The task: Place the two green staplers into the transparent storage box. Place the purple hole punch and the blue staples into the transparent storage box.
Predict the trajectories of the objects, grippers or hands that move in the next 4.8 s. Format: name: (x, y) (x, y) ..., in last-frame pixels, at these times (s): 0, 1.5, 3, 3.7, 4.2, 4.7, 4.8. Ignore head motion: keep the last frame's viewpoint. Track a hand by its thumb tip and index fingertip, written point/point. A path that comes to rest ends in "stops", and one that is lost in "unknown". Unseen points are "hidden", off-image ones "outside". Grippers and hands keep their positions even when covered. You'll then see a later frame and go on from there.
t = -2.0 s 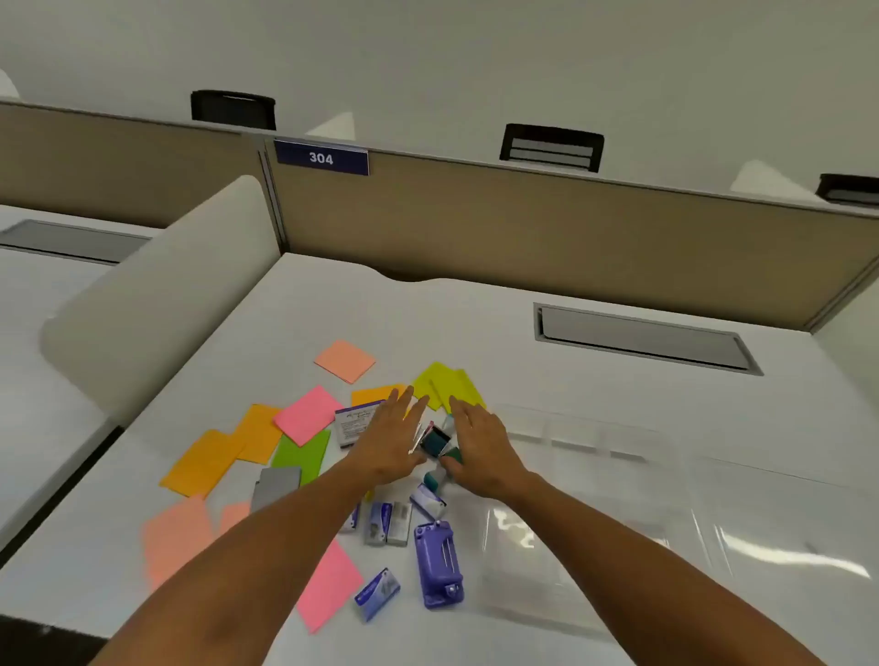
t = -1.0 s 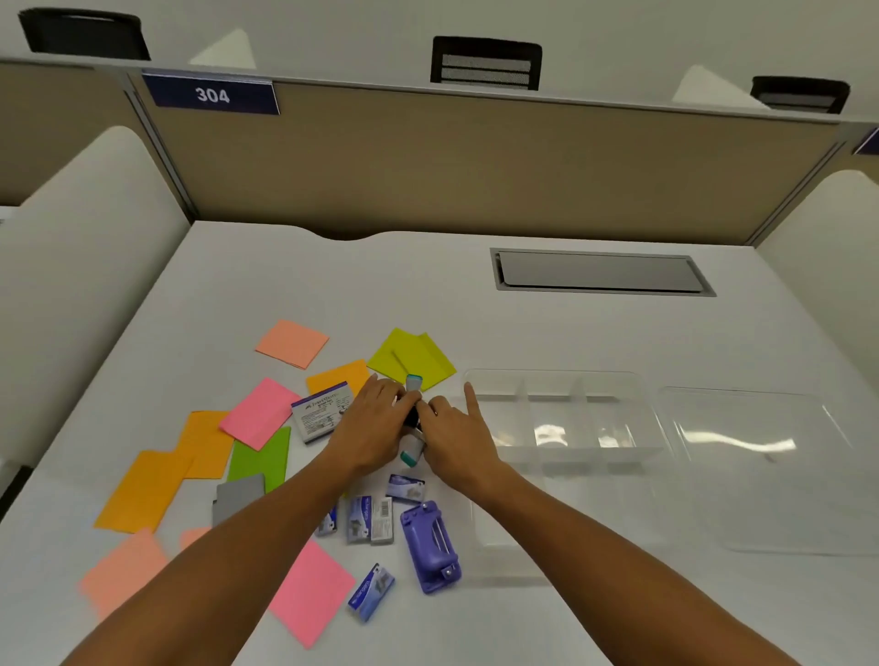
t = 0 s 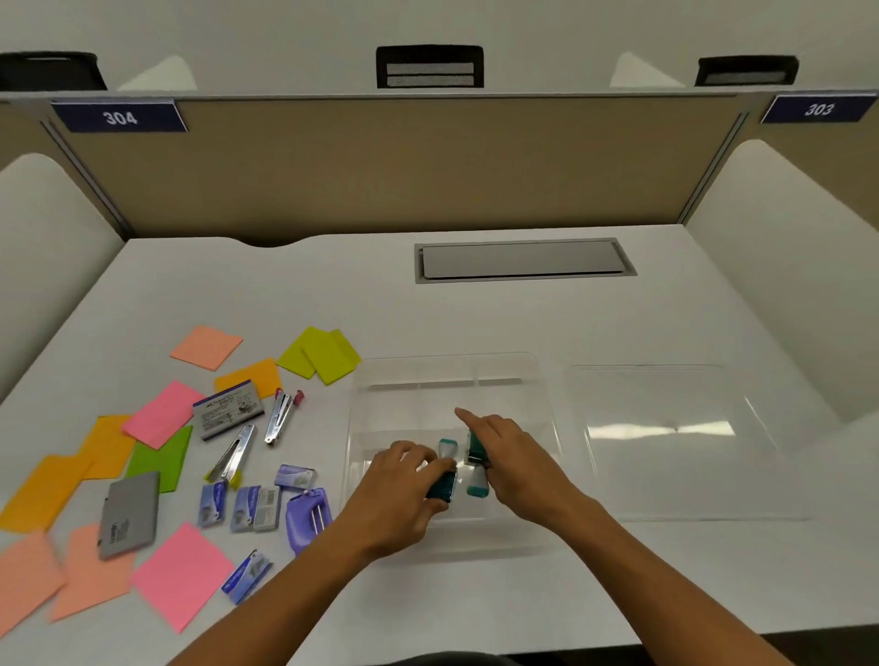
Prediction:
purple hole punch: (308, 518) (308, 518) (290, 537) (334, 489) (500, 447) (513, 473) (513, 474)
blue staple box: (246, 577) (246, 577) (246, 577) (283, 525) (381, 472) (399, 477) (398, 478)
left hand: (446, 500)/(450, 458) (405, 509)/(379, 450) (264, 590)/(244, 559) (297, 525)/(284, 485) (409, 486)/(387, 451) (424, 502)/(396, 474) (425, 504)/(397, 473)
right hand: (481, 469)/(462, 407) (384, 462)/(380, 427) (316, 565)/(273, 518) (355, 528)/(325, 455) (507, 487)/(493, 419) (528, 502)/(498, 448) (528, 500)/(495, 446)

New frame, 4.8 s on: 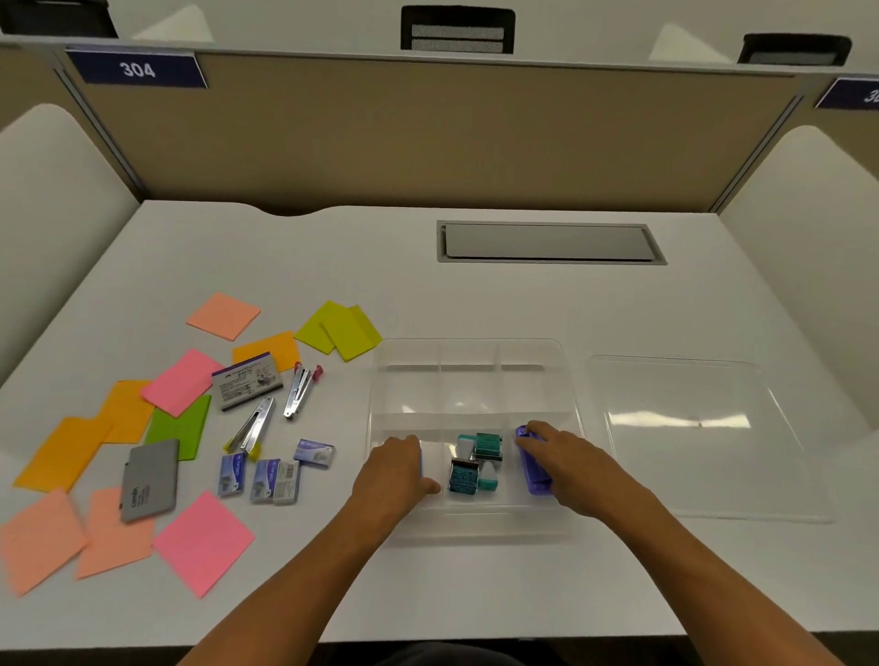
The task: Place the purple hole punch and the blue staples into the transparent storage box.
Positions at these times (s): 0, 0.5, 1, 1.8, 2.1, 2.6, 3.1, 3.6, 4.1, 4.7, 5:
blue staple box: (264, 479) (264, 479) (264, 479) (264, 479) (269, 483) (277, 465) (375, 455) (399, 461) (390, 465) stops
blue staple box: (313, 453) (313, 453) (313, 453) (313, 453) (307, 449) (319, 438) (414, 437) (410, 447) (402, 440) (412, 441) (412, 441)
left hand: (443, 486)/(416, 454) (446, 491)/(418, 454) (389, 456)/(380, 437) (291, 508)/(273, 454) (267, 509)/(271, 463) (294, 478)/(271, 441) (389, 473)/(373, 428) (405, 478)/(398, 437) (398, 474)/(386, 427) (286, 476)/(272, 438) (259, 483)/(239, 434)
right hand: (548, 489)/(516, 433) (535, 479)/(511, 428) (411, 449)/(398, 398) (296, 507)/(285, 446) (302, 488)/(294, 459) (320, 450)/(303, 424) (404, 450)/(399, 421) (402, 465)/(409, 435) (386, 453)/(399, 427) (286, 501)/(289, 422) (277, 534)/(266, 463)

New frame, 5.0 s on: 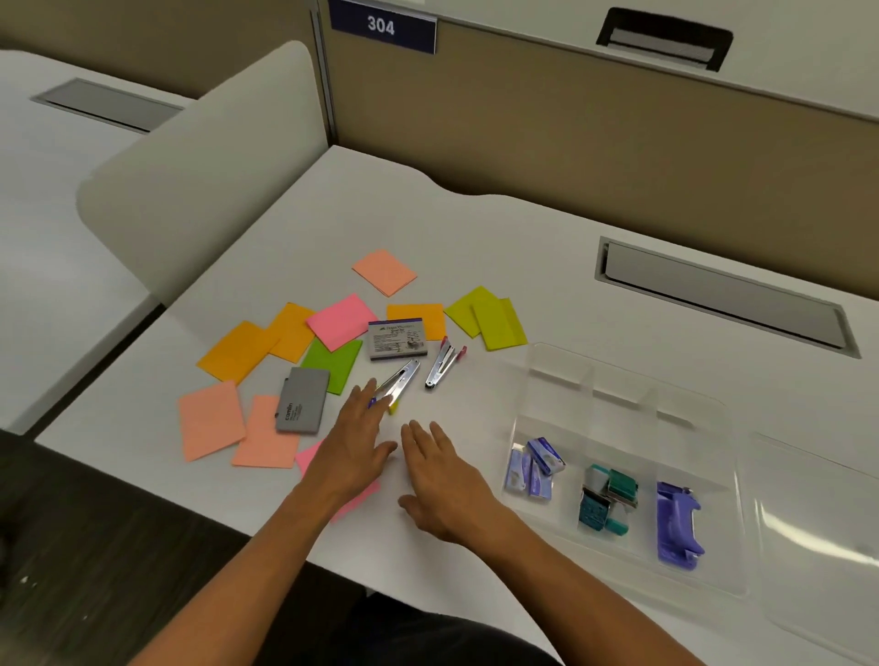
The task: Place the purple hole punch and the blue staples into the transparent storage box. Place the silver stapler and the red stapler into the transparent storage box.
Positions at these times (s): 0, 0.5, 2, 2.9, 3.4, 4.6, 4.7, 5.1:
blue staple box: (370, 418) (374, 427) (543, 470) hidden hidden hidden hidden hidden
silver stapler with yellow tips: (397, 384) (397, 384) (397, 384) (397, 384) (397, 384) (396, 389) (396, 391) (415, 383)
silver stapler with red tips: (444, 363) (444, 363) (444, 363) (444, 363) (444, 363) (445, 385) stops
left hand: (394, 440)/(387, 389) (378, 444)/(381, 410) (540, 491)/(536, 437) (478, 455)/(477, 410) (404, 413)/(392, 376) (394, 405)/(391, 378) (395, 408)/(390, 379) (422, 401)/(408, 374)
right hand: (401, 495)/(406, 424) (422, 479)/(417, 463) (536, 496)/(563, 448) (484, 440)/(504, 386) (426, 396)/(438, 350) (408, 412)/(443, 382) (419, 413)/(447, 388) (457, 397)/(460, 377)

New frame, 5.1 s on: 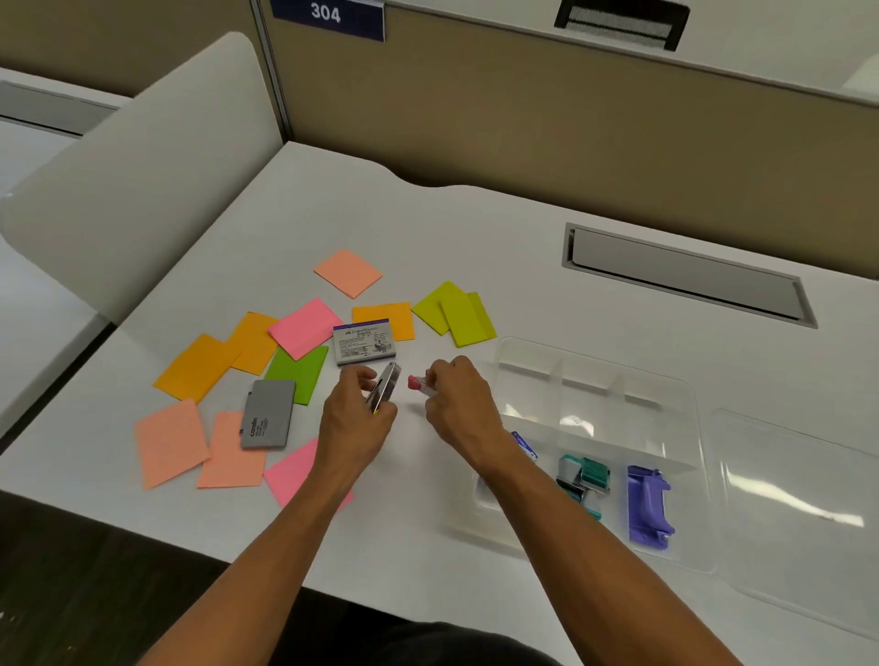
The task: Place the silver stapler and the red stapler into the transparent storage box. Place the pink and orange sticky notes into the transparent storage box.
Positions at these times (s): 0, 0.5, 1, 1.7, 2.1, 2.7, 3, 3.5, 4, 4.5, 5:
silver stapler with yellow tips: (383, 387) (496, 367) (532, 396) (523, 399) stops
silver stapler with red tips: (422, 384) (546, 372) (547, 369) (526, 387) stops
peach sticky note pad: (170, 442) (170, 442) (170, 442) (170, 442) (170, 442) (170, 442) (170, 442) (170, 433) (201, 431) (200, 445) (246, 431)
pink sticky note pad: (299, 477) (299, 477) (299, 477) (299, 477) (299, 477) (299, 477) (299, 477) (291, 490) (317, 501) (339, 515) (355, 456)
left hand: (391, 406)/(375, 379) (503, 387)/(493, 351) (514, 405)/(535, 382) (510, 386)/(523, 372) (480, 391)/(479, 366) (343, 425)/(336, 398) (277, 453)/(249, 422) (211, 445)/(168, 440) (223, 463)/(152, 423) (225, 469)/(184, 464) (244, 441)/(230, 445)
right hand: (428, 398)/(430, 378) (559, 381)/(554, 377) (556, 375)/(547, 375) (550, 375)/(536, 355) (492, 355)/(490, 338) (366, 408)/(367, 374) (308, 476)/(306, 419) (306, 526)/(299, 447) (308, 537)/(333, 454) (352, 487)/(352, 466) (376, 427)/(365, 418)

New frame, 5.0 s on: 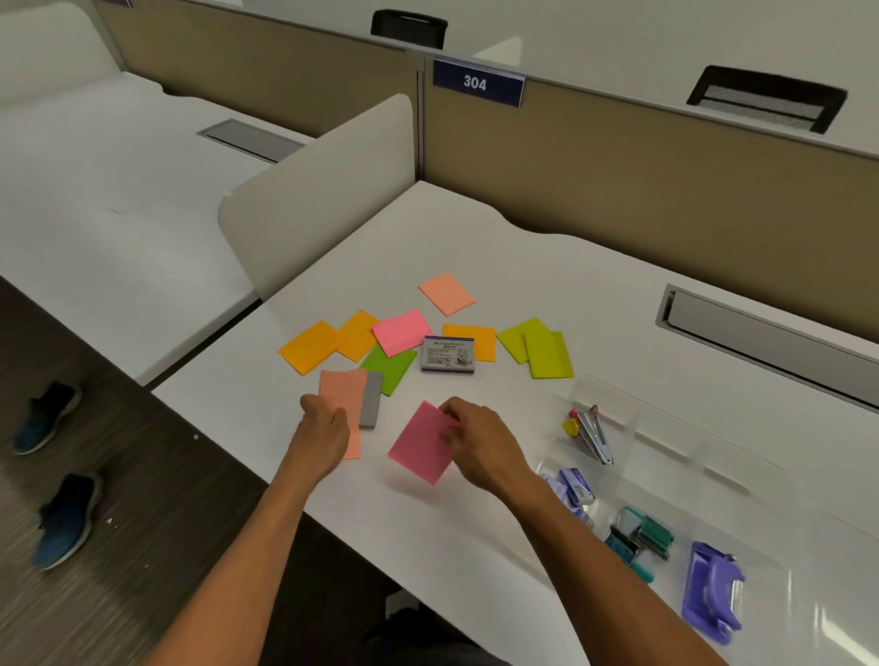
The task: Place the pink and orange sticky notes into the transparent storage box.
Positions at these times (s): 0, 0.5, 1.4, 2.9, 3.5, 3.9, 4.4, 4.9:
peach sticky note pad: (341, 400) (437, 388) (655, 432) hidden hidden hidden hidden hidden
pink sticky note pad: (424, 441) (500, 424) (733, 450) hidden (654, 464) stops
peach sticky note pad: (352, 444) (352, 444) (352, 444) (352, 444) (352, 444) (352, 444) (340, 422) (343, 420)
left hand: (338, 408)/(326, 408) (433, 396)/(425, 375) (638, 445)/(635, 408) (531, 428)/(520, 410) (391, 432)/(365, 405) (361, 440)/(315, 410) (374, 450)/(322, 402) (354, 443)/(316, 385)
right hand: (446, 424)/(438, 415) (522, 414)/(514, 399) (759, 465)/(765, 445) (627, 427)/(631, 401) (455, 408)/(460, 378) (385, 408)/(394, 369) (397, 378)/(394, 344) (382, 369)/(402, 297)

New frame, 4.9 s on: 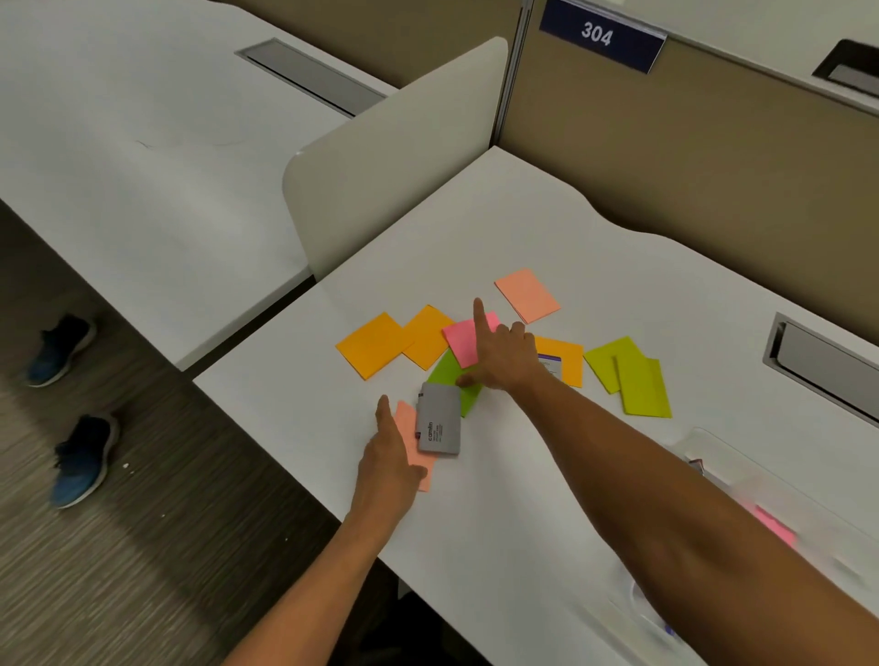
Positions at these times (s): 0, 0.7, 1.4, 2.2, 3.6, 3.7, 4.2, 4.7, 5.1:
peach sticky note pad: (413, 446) (380, 380) (389, 363) (431, 344) (794, 507) (788, 504) (784, 518) (778, 545) (790, 561)
pink sticky note pad: (468, 339) (458, 357) (454, 381) (543, 374) (812, 551) (803, 546) (796, 569) hidden hidden
orange sticky note pad: (427, 336) (427, 336) (427, 336) (462, 331) (784, 447) (780, 445) (789, 480) (786, 554) (790, 524)
flat grey case: (439, 419) (458, 444) stops
grey printed box with blue edge: (545, 369) (540, 376) (544, 385) (525, 397) stops
left hand: (422, 472)/(383, 398) (370, 383)/(365, 381) (373, 362)/(360, 356) (424, 349)/(408, 333) (784, 503)/(777, 484) (778, 499)/(774, 481) (780, 518)/(769, 493) (770, 548)/(764, 499) (775, 537)/(778, 507)
right hand: (453, 383)/(483, 301) (448, 394)/(465, 324) (450, 416)/(471, 352) (555, 373)/(559, 362) (809, 569)/(835, 545) (809, 570)/(830, 540) (846, 575)/(833, 542) (875, 574)/(871, 554) (861, 565)/(859, 548)

